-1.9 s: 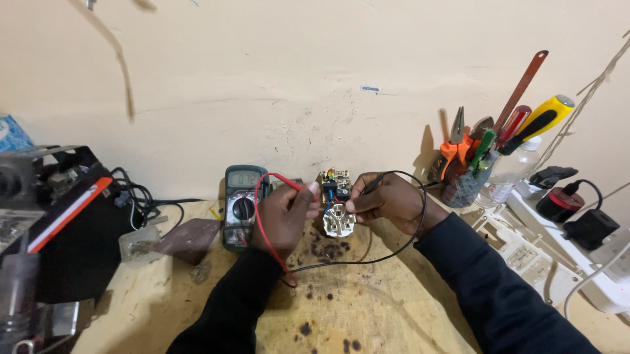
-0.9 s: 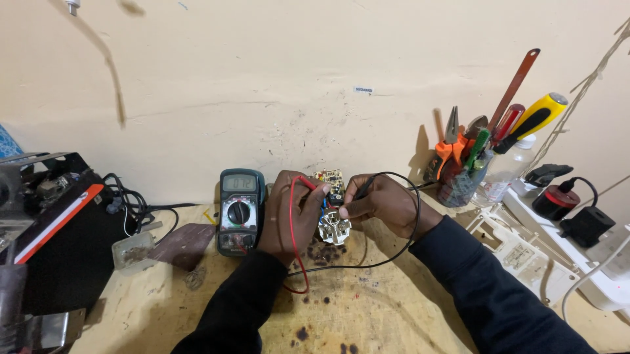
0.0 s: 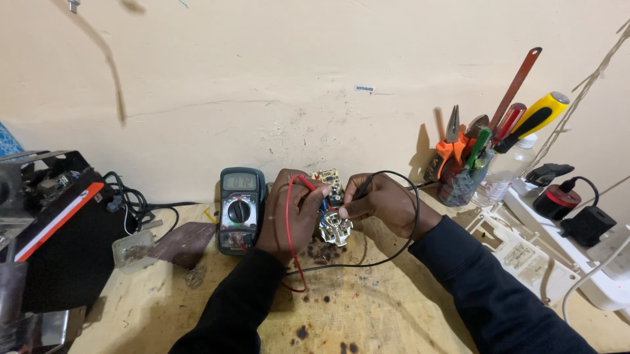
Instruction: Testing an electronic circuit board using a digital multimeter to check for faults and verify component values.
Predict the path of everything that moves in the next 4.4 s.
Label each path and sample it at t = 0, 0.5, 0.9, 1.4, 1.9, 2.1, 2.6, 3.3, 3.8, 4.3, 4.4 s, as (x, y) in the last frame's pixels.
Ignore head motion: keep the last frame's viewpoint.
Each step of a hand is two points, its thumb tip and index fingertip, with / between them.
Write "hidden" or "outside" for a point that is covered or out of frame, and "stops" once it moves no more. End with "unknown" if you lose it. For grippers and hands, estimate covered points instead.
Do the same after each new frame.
circuit board with white socket: (331, 205) (332, 204) (331, 205) (331, 203) (331, 202) (332, 207) (328, 228) (316, 245) (309, 240) stops
red multimeter probe: (308, 183) (300, 182) (290, 182) (286, 182) (281, 182) (281, 181) (297, 192) (319, 201) (305, 193) (282, 198) (278, 199)
black multimeter probe: (362, 188) (363, 187) (363, 187) (365, 187) (367, 189) (368, 185) (360, 195) (349, 199) (328, 206) hidden hidden
left hand: (325, 187)/(325, 191) (318, 182)/(326, 189) (310, 179)/(317, 188) (307, 180)/(316, 189) (300, 181)/(311, 188) (298, 182)/(311, 189) (304, 187)/(309, 181) (320, 207)/(316, 209) (317, 191)/(309, 204) (318, 185)/(316, 181) (312, 183)/(313, 178)
right hand: (340, 215)/(343, 205) (340, 214)/(343, 205) (340, 215)/(343, 206) (340, 214)/(344, 206) (340, 217)/(346, 209) (341, 210)/(349, 206) (336, 224)/(345, 226) (329, 205)/(329, 194) (319, 210)/(313, 199) (326, 179)/(310, 175) (324, 180)/(308, 171)

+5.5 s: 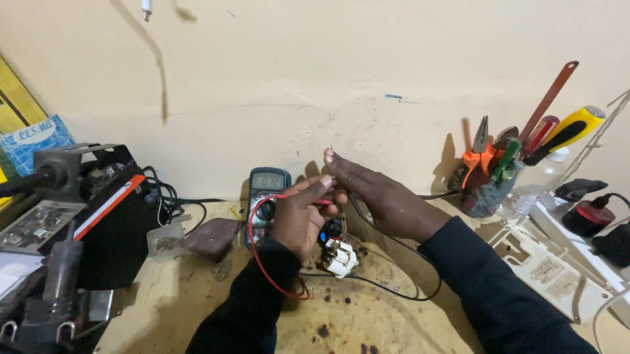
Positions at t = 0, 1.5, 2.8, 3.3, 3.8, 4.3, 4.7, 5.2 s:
black multimeter probe: (345, 189) hidden hidden hidden hidden hidden hidden (364, 201)
tiny electronic component: (331, 150) (346, 180) (354, 177) (349, 181) (347, 184) (347, 183) (347, 183) (337, 177)
left hand: (328, 179)/(336, 177) (339, 184)/(341, 178) (323, 176)/(334, 171) (312, 171)/(334, 171) (316, 171)/(338, 172) (317, 173)/(338, 173) (319, 173)/(340, 172) (335, 181)/(333, 173)
right hand: (359, 197)/(325, 160) (351, 183)/(345, 179) (362, 174)/(354, 175) (360, 177)/(351, 178) (356, 180)/(346, 181) (355, 181)/(346, 180) (357, 179)/(346, 180) (358, 178)/(350, 163)

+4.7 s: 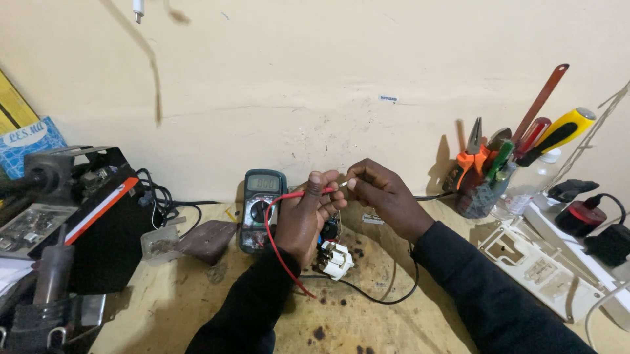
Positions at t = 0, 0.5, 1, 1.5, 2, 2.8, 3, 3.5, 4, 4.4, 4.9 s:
circuit board with white socket: (332, 239) (332, 239) (332, 239) (332, 239) (339, 236) (355, 184) (348, 184) (339, 182) stops
red multimeter probe: (317, 192) (301, 200) (298, 202) (318, 209) (282, 216) hidden hidden hidden hidden hidden hidden
black multimeter probe: hidden (360, 202) (360, 192) (366, 188) (300, 211) hidden hidden hidden hidden hidden hidden
left hand: (315, 174)/(336, 172) (330, 182)/(328, 173) (330, 183)/(336, 181) (351, 204)/(354, 186) (276, 220)/(301, 211) (360, 197)/(348, 177) (357, 198)/(347, 177) (342, 195)/(334, 176) (347, 194)/(341, 173) (343, 186)/(342, 174) (347, 191)/(328, 180)
right hand: (352, 180)/(342, 181) (354, 179)/(346, 164) (346, 186)/(345, 180) (384, 159)/(377, 152) (346, 209)/(348, 220) (381, 167)/(372, 161) (377, 160)/(376, 160) (355, 176)/(348, 170) (348, 181)/(347, 179) (347, 184)/(346, 182) (352, 183)/(350, 182)

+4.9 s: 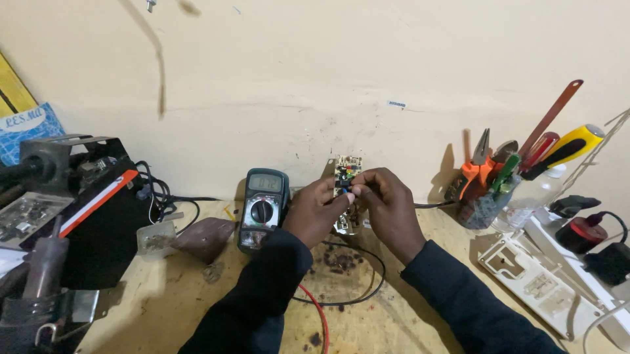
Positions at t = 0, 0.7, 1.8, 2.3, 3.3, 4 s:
circuit board with white socket: (345, 189) (351, 190) (349, 188) (344, 175) (341, 186) (341, 187)
left hand: (351, 194)/(332, 182) (347, 198)/(345, 179) (340, 191)/(337, 175) (331, 181)/(327, 163) (331, 166)/(333, 168) (345, 168)/(322, 162)
right hand: (356, 186)/(353, 185) (358, 187)/(358, 185) (371, 176)/(365, 173) (370, 182)/(363, 185) (344, 199)/(343, 194) (344, 204)/(342, 199)

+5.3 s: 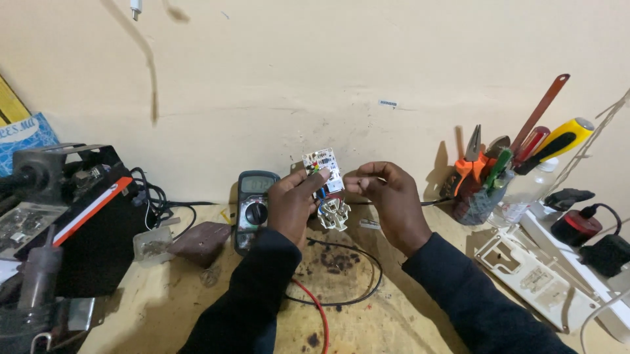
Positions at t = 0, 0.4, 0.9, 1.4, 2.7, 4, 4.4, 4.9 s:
circuit board with white socket: (327, 188) (326, 186) (327, 183) (333, 183) (332, 196) (339, 215) (336, 223) (335, 225)
metal tweezers: hidden hidden (417, 238) (417, 238) hidden (408, 217) (378, 165) (363, 177)
left hand: (337, 165)/(312, 169) (322, 170)/(307, 174) (332, 171)/(327, 179) (333, 177)/(315, 174) (326, 179)/(326, 178) (351, 187)/(351, 198) (334, 194)/(332, 205) (326, 199)/(323, 200)
right hand: (362, 185)/(359, 171) (350, 177)/(346, 172) (339, 191)/(336, 187) (346, 186)/(340, 184) (340, 193)/(332, 184) (390, 192)/(394, 189) (367, 174)/(371, 151) (346, 195)/(349, 182)

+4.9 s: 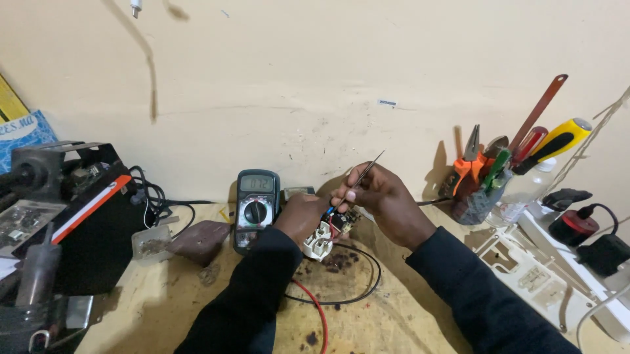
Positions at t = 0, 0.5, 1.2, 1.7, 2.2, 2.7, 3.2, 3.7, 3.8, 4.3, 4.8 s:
left hand: (324, 199)/(321, 200) (333, 190)/(339, 203) (355, 219)/(341, 195) (354, 222)/(344, 199) (349, 214)/(339, 197) (348, 221)/(343, 205) (349, 223)/(346, 204) (338, 219)/(349, 210) (338, 220)/(347, 213) (354, 221)/(348, 199) (345, 210)/(342, 194)
right hand: (344, 195)/(347, 182) (344, 193)/(348, 180) (351, 190)/(355, 177) (348, 193)/(352, 180) (349, 190)/(354, 179) (348, 195)/(352, 182) (344, 196)/(348, 186) (342, 198)/(344, 189) (342, 199)/(345, 190) (341, 201)/(343, 190) (368, 174)/(365, 148)

